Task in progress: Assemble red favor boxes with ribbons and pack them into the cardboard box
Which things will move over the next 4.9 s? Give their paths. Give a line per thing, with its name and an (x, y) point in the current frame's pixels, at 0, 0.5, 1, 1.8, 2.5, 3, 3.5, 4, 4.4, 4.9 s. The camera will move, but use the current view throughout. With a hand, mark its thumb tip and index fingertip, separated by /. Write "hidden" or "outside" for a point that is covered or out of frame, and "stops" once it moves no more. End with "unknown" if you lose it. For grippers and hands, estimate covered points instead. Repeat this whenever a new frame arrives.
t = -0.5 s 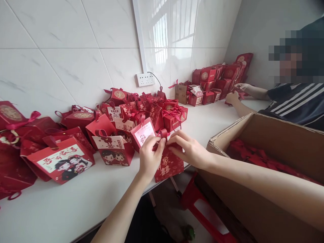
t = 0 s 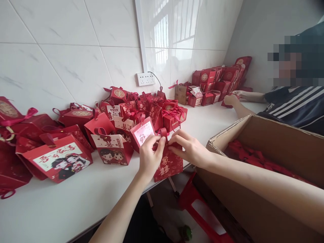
red floral favor box with gold characters: (169, 163) (168, 162) (168, 161) (169, 158) (169, 149) (167, 151) (162, 149) (160, 148) (167, 150) (160, 147)
left hand: (164, 138)/(164, 143) (164, 138)/(165, 143) (164, 147)/(164, 147) (162, 158)/(156, 144) (160, 172)/(147, 149) (163, 174)/(140, 146) (164, 173)/(135, 144) (142, 152)/(150, 148) (152, 152)/(164, 152) (159, 157)/(147, 144)
right hand: (171, 147)/(169, 147) (170, 146)/(169, 143) (170, 146)/(168, 147) (174, 136)/(174, 141) (182, 129)/(178, 118) (178, 131)/(174, 131) (177, 129)/(174, 137) (182, 126)/(183, 138) (181, 123)/(183, 136) (177, 131)/(183, 137)

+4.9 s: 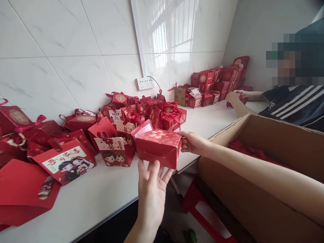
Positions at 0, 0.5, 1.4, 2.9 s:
red floral favor box with gold characters: (159, 147) (169, 150) (174, 152) (170, 154)
left hand: (157, 157)/(146, 145) (173, 170)/(143, 147) (187, 174)/(148, 144) (153, 154)/(166, 154)
right hand: (176, 132)/(182, 138) (175, 130)/(174, 138) (175, 136)/(172, 137) (184, 133)/(174, 135)

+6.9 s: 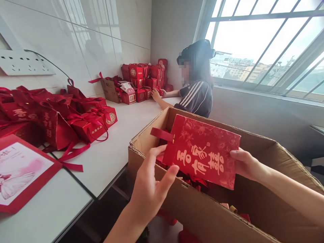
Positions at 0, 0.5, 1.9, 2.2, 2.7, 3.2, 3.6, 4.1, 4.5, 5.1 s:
left hand: (172, 164)/(166, 145) (175, 175)/(174, 166) (180, 187)/(175, 180) (100, 207)/(99, 183) unknown
right hand: (225, 149)/(206, 145) (206, 151)/(210, 136) unknown

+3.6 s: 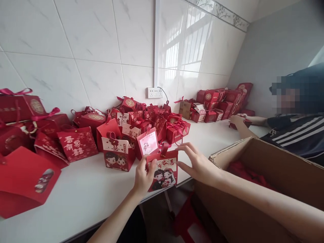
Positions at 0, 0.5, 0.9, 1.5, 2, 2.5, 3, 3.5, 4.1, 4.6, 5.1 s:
red favor box with cartoon bride in white and groom: (163, 172) (166, 172) (167, 172) (168, 172) (168, 172) (168, 172) (162, 169) (169, 187) (172, 193) (164, 185) (169, 175)
left hand: (154, 160)/(154, 162) (167, 150)/(163, 150) (165, 153)/(171, 151) (165, 155)/(172, 147) (165, 156)/(172, 148) (164, 160)/(158, 143) (161, 188)/(140, 160) (148, 197)/(148, 184) (153, 207)/(150, 188) (167, 207)/(139, 183) (144, 203)/(138, 174)
right hand: (179, 162)/(176, 153) (171, 157)/(172, 156) (172, 157)/(173, 155) (172, 156)/(174, 155) (172, 156)/(171, 158) (174, 157)/(174, 161) (180, 150)/(179, 148) (176, 151)/(178, 154) (179, 152)/(180, 163) (178, 149)/(176, 151) unknown

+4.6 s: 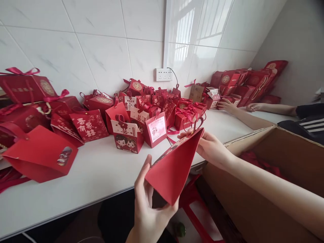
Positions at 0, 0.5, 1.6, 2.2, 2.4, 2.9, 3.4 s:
red favor box with cartoon bride in white and groom: (173, 167) (179, 159) (293, 150) hidden outside outside outside
left hand: (177, 188)/(148, 164) (155, 183)/(148, 156) (249, 177)/(218, 144) outside outside outside/(315, 217) outside/(313, 219)

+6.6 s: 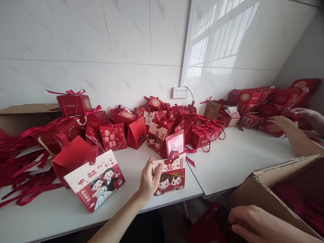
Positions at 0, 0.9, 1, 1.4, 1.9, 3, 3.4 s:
red and cream favor box with cartoon couple in traditional dress: (170, 175) (209, 163) (213, 168) (209, 166) (208, 170) stops
left hand: (161, 165)/(162, 167) (215, 185)/(224, 176) (208, 165)/(215, 159) (212, 148)/(211, 146) (214, 151)/(214, 152) (213, 150)/(221, 145) (211, 153)/(220, 145)
right hand: (233, 223)/(236, 236) (216, 154)/(212, 151) (217, 155)/(213, 151) (216, 155)/(217, 153) (218, 157)/(222, 153) (220, 157)/(219, 158) (220, 156)/(218, 154)

